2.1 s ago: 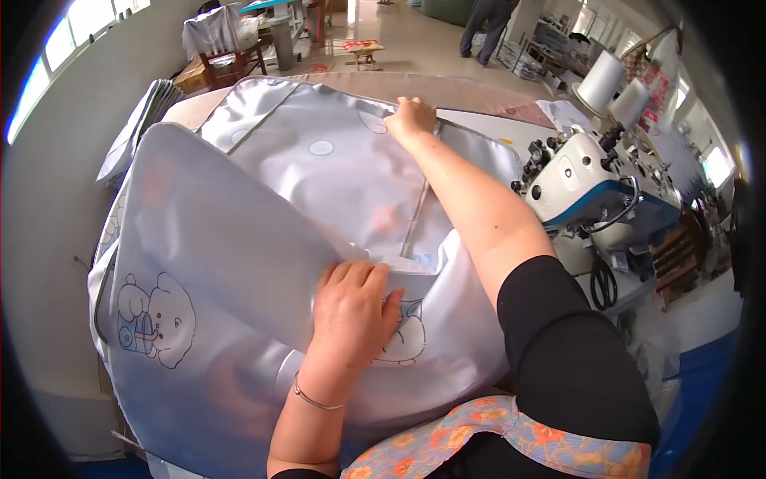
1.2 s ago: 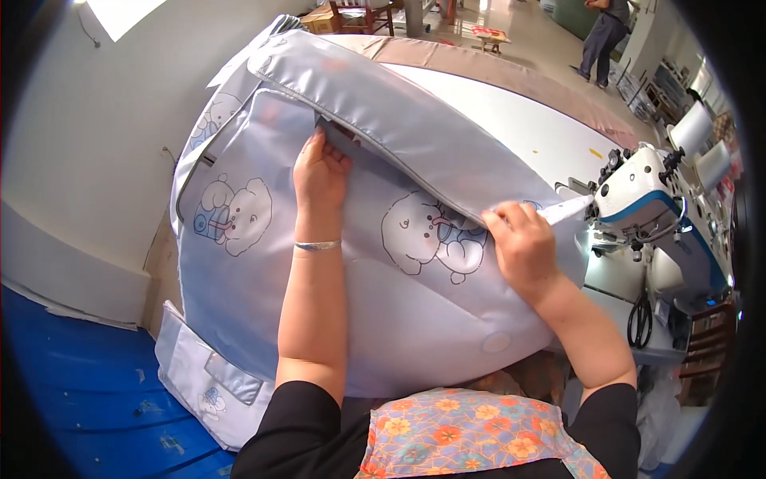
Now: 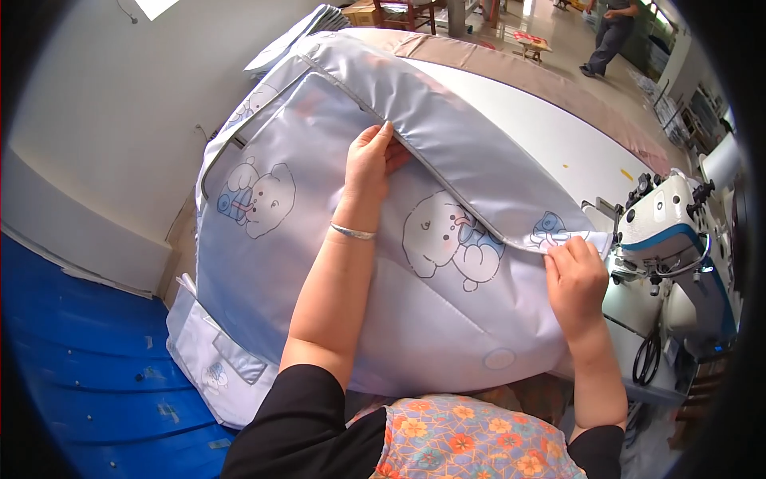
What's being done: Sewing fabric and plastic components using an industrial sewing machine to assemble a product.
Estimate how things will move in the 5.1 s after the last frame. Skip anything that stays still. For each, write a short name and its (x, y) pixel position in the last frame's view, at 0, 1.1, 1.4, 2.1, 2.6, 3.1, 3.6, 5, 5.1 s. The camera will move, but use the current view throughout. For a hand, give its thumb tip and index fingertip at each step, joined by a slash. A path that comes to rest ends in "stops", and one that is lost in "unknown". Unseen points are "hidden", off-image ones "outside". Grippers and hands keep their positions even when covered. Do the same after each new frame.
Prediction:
lavender cartoon-print fabric cover with clear plastic panel: (383, 222) (426, 232) (525, 253) (481, 212) (505, 218) (522, 213) (472, 252) (491, 292) (490, 289)
left hand: (388, 121)/(398, 126) (312, 331)/(316, 313) unknown
right hand: (552, 260)/(554, 253) (580, 351)/(580, 331) (578, 399)/(578, 390) (524, 387)/(522, 376) (545, 374)/(545, 366) (545, 385)/(542, 376) (523, 410)/(515, 403) (554, 367)/(550, 350) (556, 359)/(554, 343)

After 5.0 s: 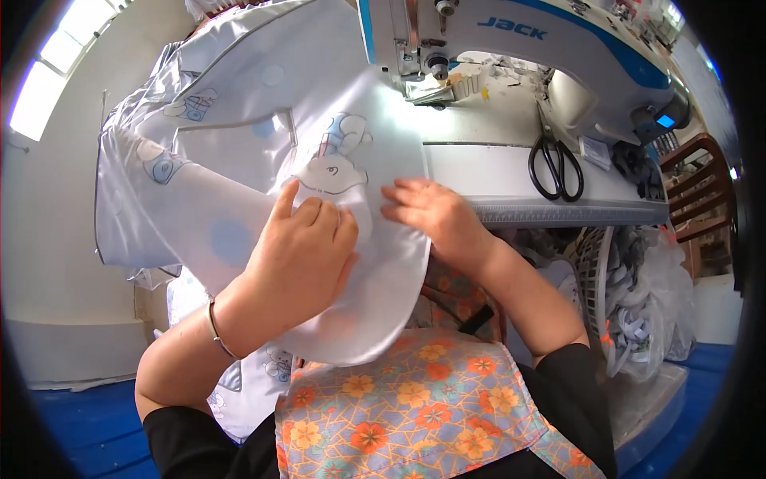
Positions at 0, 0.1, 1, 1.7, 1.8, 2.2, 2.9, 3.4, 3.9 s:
lavender cartoon-print fabric cover with clear plastic panel: (269, 180) (272, 179) (252, 137) (270, 149) (302, 146) (270, 154) (273, 154) (274, 151) (283, 143)
short gray strap with black clip: hidden hidden hidden (589, 231) (507, 188) (398, 137) (410, 122) (385, 106) (364, 94)
left hand: (343, 258)/(347, 219) (338, 244)/(343, 212) (330, 159)/(349, 135) (374, 138)/(388, 124) (410, 154)/(426, 141) (404, 129)/(416, 141) (406, 134)/(411, 138) (399, 131)/(403, 125) (396, 129)/(399, 123)
right hand: (410, 223)/(391, 208) (409, 215)/(391, 199) (619, 297)/(620, 297) (574, 225)/(573, 220) (500, 185)/(496, 179) (432, 193)/(414, 172) (424, 126)/(427, 124) (415, 114)/(426, 121) (425, 124)/(414, 115)

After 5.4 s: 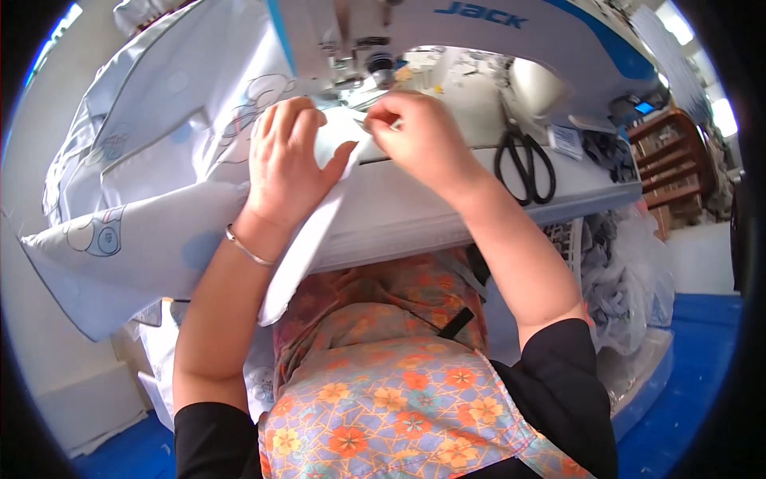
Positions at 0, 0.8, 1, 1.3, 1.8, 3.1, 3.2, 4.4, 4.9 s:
lavender cartoon-print fabric cover with clear plastic panel: (209, 168) (203, 182) (207, 174) (195, 167) (200, 177) (204, 196) (207, 198) (202, 242) (210, 219)
short gray strap with black clip: hidden (299, 108) (305, 102) (288, 86) stops
left hand: (341, 146)/(325, 121) (338, 146)/(345, 133) (334, 149)/(342, 134) (321, 141)/(327, 130) (265, 283)/(277, 243) (314, 240)/(316, 214) (339, 223)/(340, 216) (354, 284)/(356, 234) (335, 228)/(343, 164)
right hand: (384, 125)/(383, 119) (371, 140)/(353, 128) (374, 145)/(352, 130) (369, 150)/(349, 135) (378, 199)/(355, 182) (360, 159)/(345, 136) (363, 168)/(347, 148) (383, 383)/(362, 381) (387, 316)/(362, 316)

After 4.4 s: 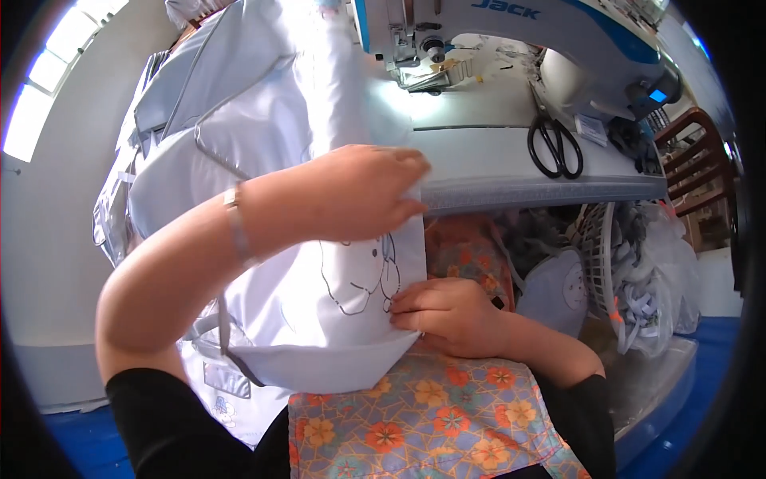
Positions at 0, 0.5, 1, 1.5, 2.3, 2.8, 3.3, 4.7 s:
lavender cartoon-print fabric cover with clear plastic panel: (275, 168) (281, 160) (272, 136) (263, 116) (265, 133) (266, 116) (269, 126) (256, 139)
black-handled scissors: (551, 137) (551, 137) (551, 137) (551, 137) (551, 137) (551, 137) (554, 139) (565, 129)
narrow gray strip of binding tape: hidden hidden hidden hidden (433, 267) (426, 190) (479, 135) (479, 135)
left hand: (405, 218)/(410, 178) (390, 185)/(400, 132) (390, 171)/(399, 132) (356, 163)/(358, 154) (404, 201)/(406, 180) (390, 152)/(405, 140) (405, 146)/(410, 125) (396, 134)/(408, 123)
right hand: (419, 333)/(400, 322) (429, 269)/(407, 263) (416, 228)/(409, 222) (408, 154)/(403, 147) (404, 239)/(396, 229) (396, 173)/(389, 168) (567, 165)/(569, 134) (375, 224)/(355, 208)

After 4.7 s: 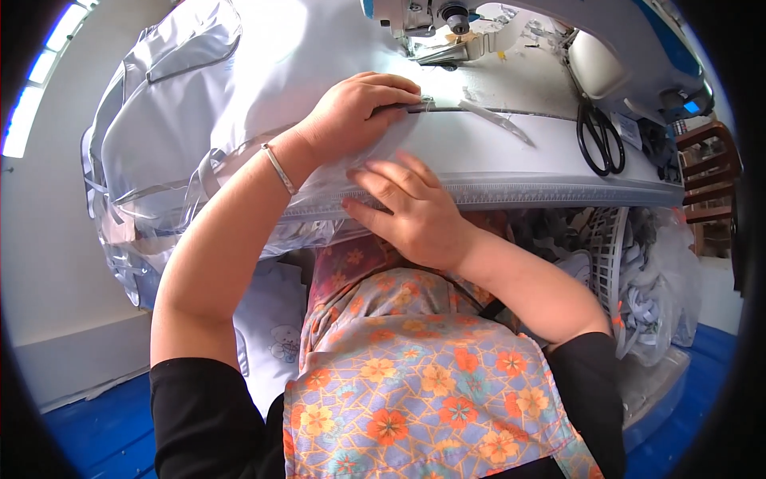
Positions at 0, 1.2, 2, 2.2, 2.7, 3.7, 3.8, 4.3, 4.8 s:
lavender cartoon-print fabric cover with clear plastic panel: (233, 126) (242, 113) (243, 105) (239, 111) (235, 103) (250, 143) (241, 145) (238, 158) (230, 169)
left hand: (399, 114)/(413, 102) (389, 104)/(410, 81) (393, 97)/(403, 67) (387, 84)/(397, 54) (383, 51)/(385, 40) (180, 311)/(188, 304) (185, 313)/(191, 305) (143, 321)/(147, 310) (126, 303)/(129, 292)
right hand: (373, 220)/(350, 203) (356, 299)/(359, 309) (375, 295)/(367, 294) (379, 298)/(370, 302) (393, 272)/(390, 274) (402, 273)/(395, 278) (403, 269)/(396, 275) (404, 260)/(395, 267) (392, 270)/(381, 274)

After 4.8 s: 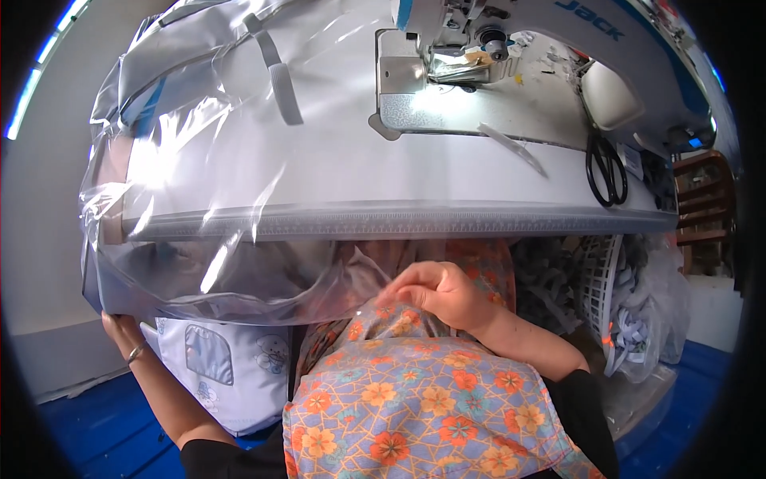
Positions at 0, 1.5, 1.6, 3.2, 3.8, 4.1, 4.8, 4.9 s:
lavender cartoon-print fabric cover with clear plastic panel: (227, 168) (243, 173) (239, 175) (255, 151) (269, 134) (274, 126) (265, 128) (260, 130)
left hand: (106, 300)/(110, 289) (105, 161)/(84, 156) (143, 167)/(122, 150) (422, 112)/(432, 89) (426, 109)/(429, 87) (418, 94)/(421, 83) (423, 113)/(406, 67) (410, 107)/(400, 65)
right hand: (402, 290)/(389, 293) (364, 318)/(347, 295) (363, 322)/(346, 301) (391, 273)/(374, 262) (437, 244)/(429, 241) (489, 85)/(488, 77) (590, 145)/(595, 137) (607, 174)/(613, 157)

